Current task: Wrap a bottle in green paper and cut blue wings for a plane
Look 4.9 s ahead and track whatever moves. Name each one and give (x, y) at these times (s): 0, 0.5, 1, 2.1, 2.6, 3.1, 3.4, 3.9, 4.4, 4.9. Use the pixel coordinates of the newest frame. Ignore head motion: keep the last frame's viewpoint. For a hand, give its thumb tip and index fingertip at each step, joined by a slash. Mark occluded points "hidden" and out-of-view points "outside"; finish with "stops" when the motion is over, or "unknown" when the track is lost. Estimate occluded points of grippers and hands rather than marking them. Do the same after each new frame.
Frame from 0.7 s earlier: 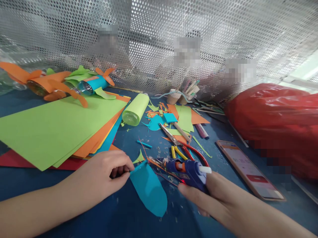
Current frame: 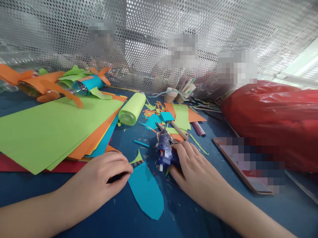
dark blue hot glue gun: (165, 149) (165, 150) (165, 150) (165, 150) (165, 150) (165, 150) (165, 150) (165, 150) (166, 151) (171, 147)
blue paper wing: (147, 191) (146, 192) (146, 193) (142, 205) (139, 206) (137, 205) (138, 208) (140, 212) (129, 179) (114, 149)
left hand: (127, 168)/(131, 176) (132, 170)/(136, 177) (127, 179)/(133, 186) (132, 178)/(137, 182) (133, 180)/(141, 185) (133, 179)/(141, 180) (132, 182)/(139, 184) (138, 190)/(141, 194) (126, 158)/(129, 156) (116, 131)/(118, 133)
right hand: (172, 161)/(171, 153) (158, 168)/(146, 159) (149, 179)/(139, 169) (156, 180)/(150, 179) (158, 187)/(151, 186) (158, 190)/(150, 181) (156, 192)/(150, 185) (157, 193)/(148, 191) (166, 169)/(169, 153) (180, 159)/(179, 146)

